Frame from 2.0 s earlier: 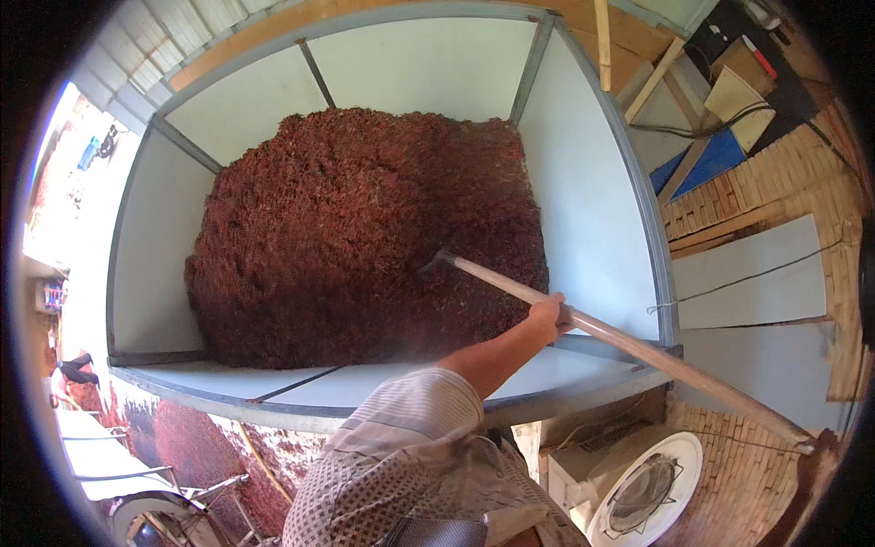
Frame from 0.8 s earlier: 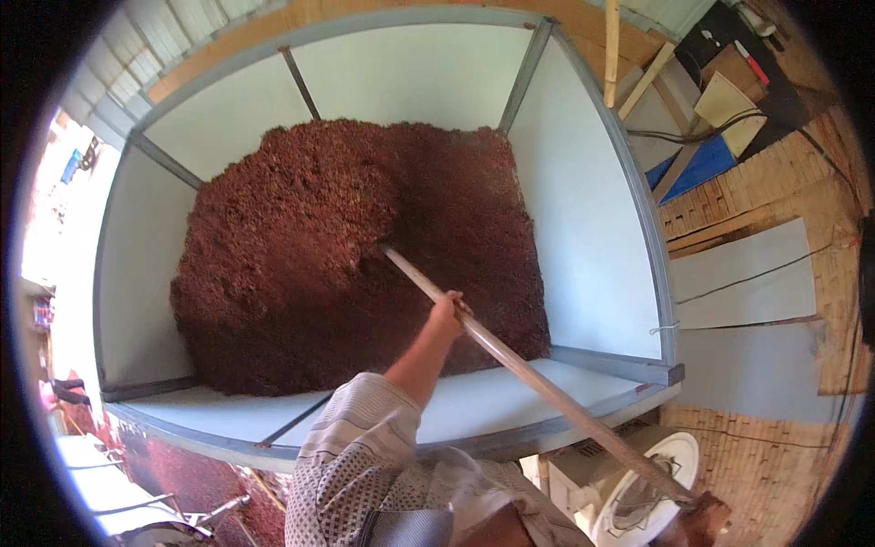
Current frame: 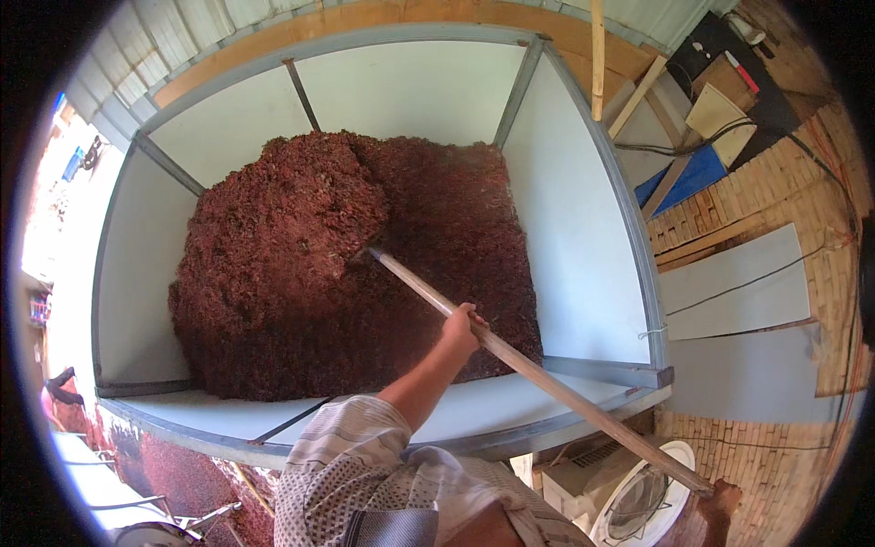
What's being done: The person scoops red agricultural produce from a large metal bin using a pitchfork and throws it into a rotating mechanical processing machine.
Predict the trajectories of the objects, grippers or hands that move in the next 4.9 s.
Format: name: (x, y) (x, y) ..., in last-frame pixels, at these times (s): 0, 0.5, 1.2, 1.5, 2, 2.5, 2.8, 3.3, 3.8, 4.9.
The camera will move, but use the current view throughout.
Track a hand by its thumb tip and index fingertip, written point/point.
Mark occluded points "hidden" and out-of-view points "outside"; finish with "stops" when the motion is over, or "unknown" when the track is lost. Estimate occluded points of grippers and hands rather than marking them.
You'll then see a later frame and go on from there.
wooden-handled pitchfork: (520, 362) (500, 371) (498, 363) (472, 363) (402, 420) (359, 516) (373, 530) outside outside outside
clump of red produce: (332, 209) (329, 200) (294, 208) (241, 222) (121, 292) hidden outside outside hidden hidden
left hand: (471, 304)/(469, 312) (439, 295)/(436, 302) (427, 288)/(423, 294) (393, 291)/(393, 303) (298, 348)/(297, 357) (278, 491)/(281, 497) (331, 527)/(335, 532) outside outside outside
right hand: (708, 493)/(714, 493) (679, 510)/(686, 510) (674, 487)/(683, 484) (668, 469)/(678, 465) (638, 472)/(646, 469) (628, 464)/(636, 453) (639, 443)/(644, 433) (647, 419)/(650, 397) (466, 534)/(470, 522) (488, 493)/(484, 495)

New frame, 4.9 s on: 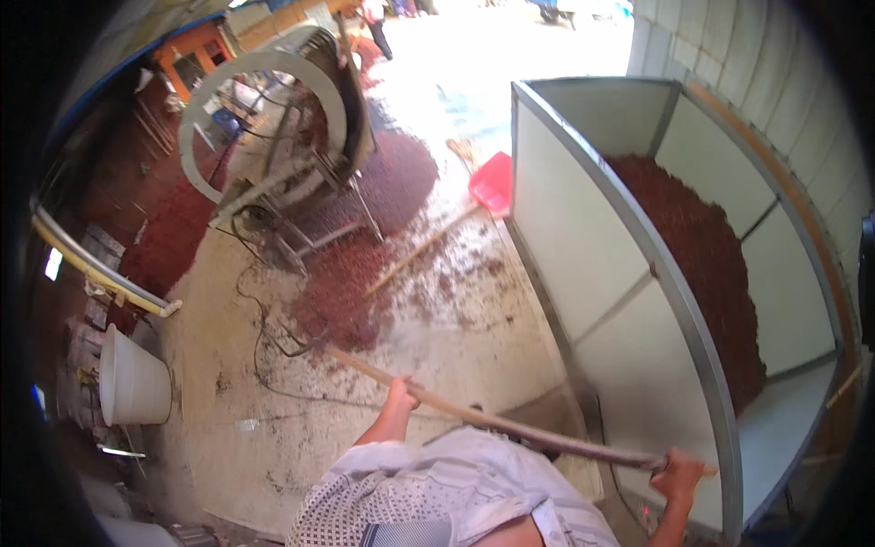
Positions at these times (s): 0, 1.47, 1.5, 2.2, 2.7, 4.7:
wooden-handled pitchfork: (479, 418) (466, 421) (462, 421) (474, 419) (509, 435) (720, 493)
left hand: (408, 374)/(407, 379) (407, 409)/(407, 410) (406, 410)/(406, 411) (423, 399)/(424, 400) (436, 397)/(434, 399) (723, 451)/(716, 454)
right hand: (666, 470)/(671, 466) (665, 413)/(668, 406) (664, 413)/(666, 406) (671, 435)/(675, 430) (673, 492)/(683, 481) unknown

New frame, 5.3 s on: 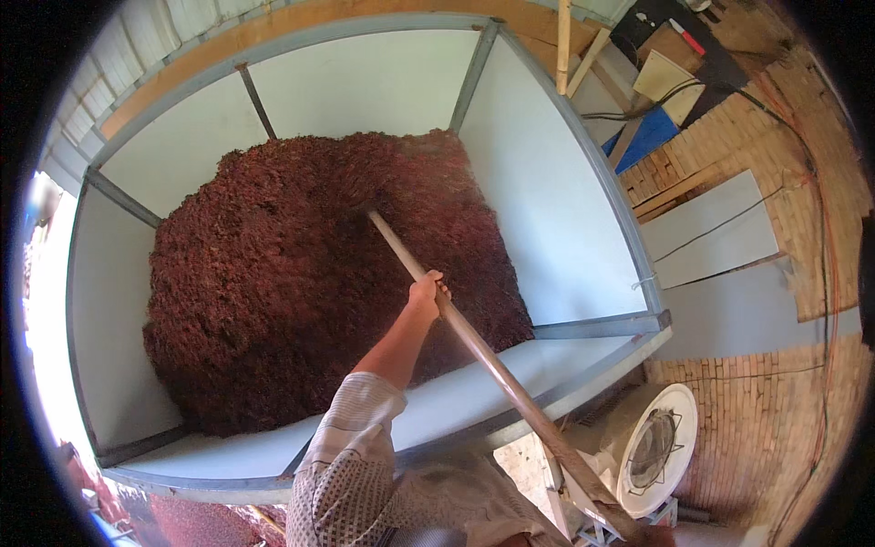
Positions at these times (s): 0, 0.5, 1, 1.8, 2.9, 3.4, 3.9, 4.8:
wooden-handled pitchfork: (485, 356) (458, 333) (458, 350) (447, 364) (402, 522) (422, 545) outside (476, 542)
clump of red produce: hidden (349, 161) (357, 152) (248, 160) outside outside hidden hidden
left hand: (439, 274)/(436, 280) (423, 255)/(420, 262) (421, 263)/(415, 269) (382, 281)/(376, 290) (364, 529)/(374, 533) (419, 532)/(422, 531) outside (422, 546)/outside
right hand: (621, 538)/(630, 538) (587, 527)/(601, 534) (594, 538)/(603, 540) (625, 493)/(633, 488) (628, 387)/(626, 371) (582, 408)/(578, 388) (548, 421)/(542, 403) (620, 441)/(620, 450)

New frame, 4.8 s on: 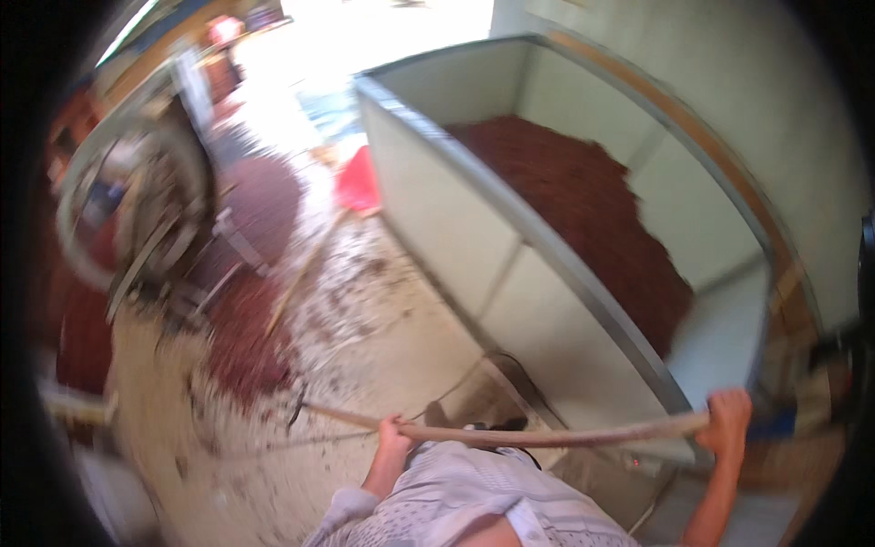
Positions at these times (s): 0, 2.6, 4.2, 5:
wooden-handled pitchfork: (492, 438) (667, 393) (660, 384) (635, 365)
left hand: (397, 413)/(394, 421) (653, 367)/(646, 376) (639, 359)/(632, 370) (577, 317)/(573, 321)
right hand: (706, 420)/(714, 410) (813, 471)/(818, 458) (810, 454)/(814, 447) (747, 442)/(750, 436)

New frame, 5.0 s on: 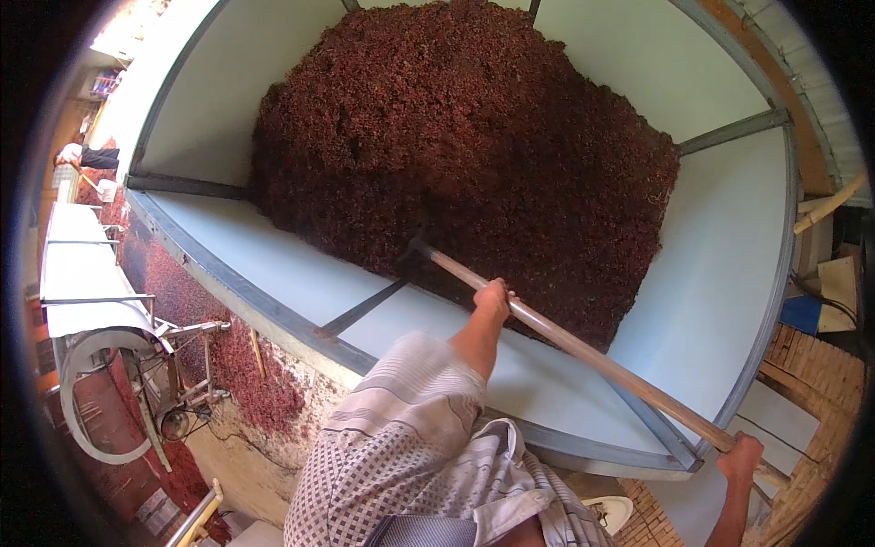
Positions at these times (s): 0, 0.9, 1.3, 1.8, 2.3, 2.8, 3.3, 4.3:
wooden-handled pitchfork: (581, 351) (539, 353) (531, 348) (492, 307) (463, 315) (435, 301) (374, 385) (269, 459)
clump of red produce: (369, 226) (329, 206) (302, 201) (228, 169) (218, 151) (150, 139) (85, 364) (175, 487)
left hand: (500, 281)/(498, 284) (461, 277)/(460, 281) (456, 273)/(454, 277) (425, 232)/(426, 233) (414, 232)/(416, 233) (367, 211)/(369, 213) (259, 328)/(263, 329) (233, 438)/(237, 438)
right hand: (728, 450)/(734, 442) (682, 460)/(689, 454) (688, 462)/(697, 453) (666, 461)/(672, 453) (633, 506)/(649, 496) (635, 500)/(645, 490) (688, 467)/(696, 454) (467, 469)/(479, 456)

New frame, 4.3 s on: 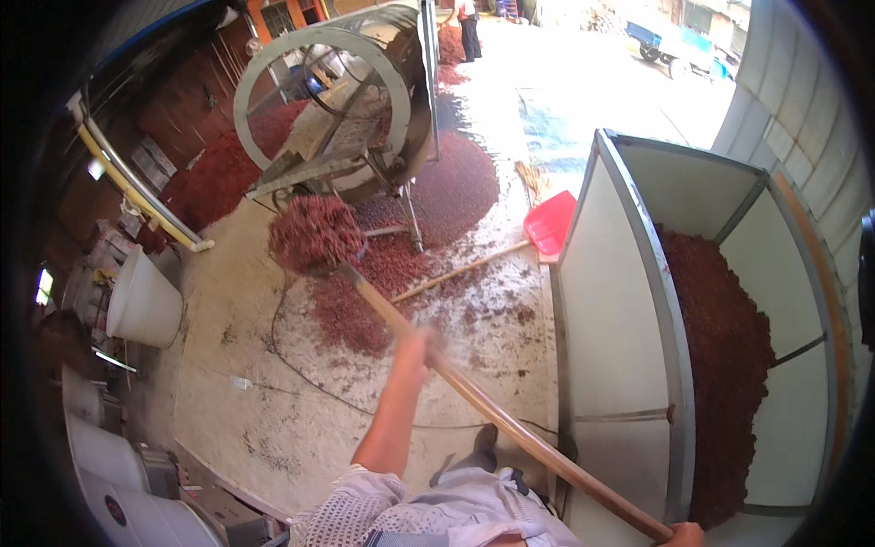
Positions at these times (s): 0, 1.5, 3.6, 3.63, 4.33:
wooden-handled pitchfork: (479, 399) (685, 498) (725, 416) (724, 416) (683, 415)
left hand: (429, 329)/(431, 333) (664, 317)/(658, 321) (673, 350)/(670, 353) (672, 349)/(669, 351) (649, 337)/(646, 339)
right hand: (662, 540)/(668, 537) outside unknown

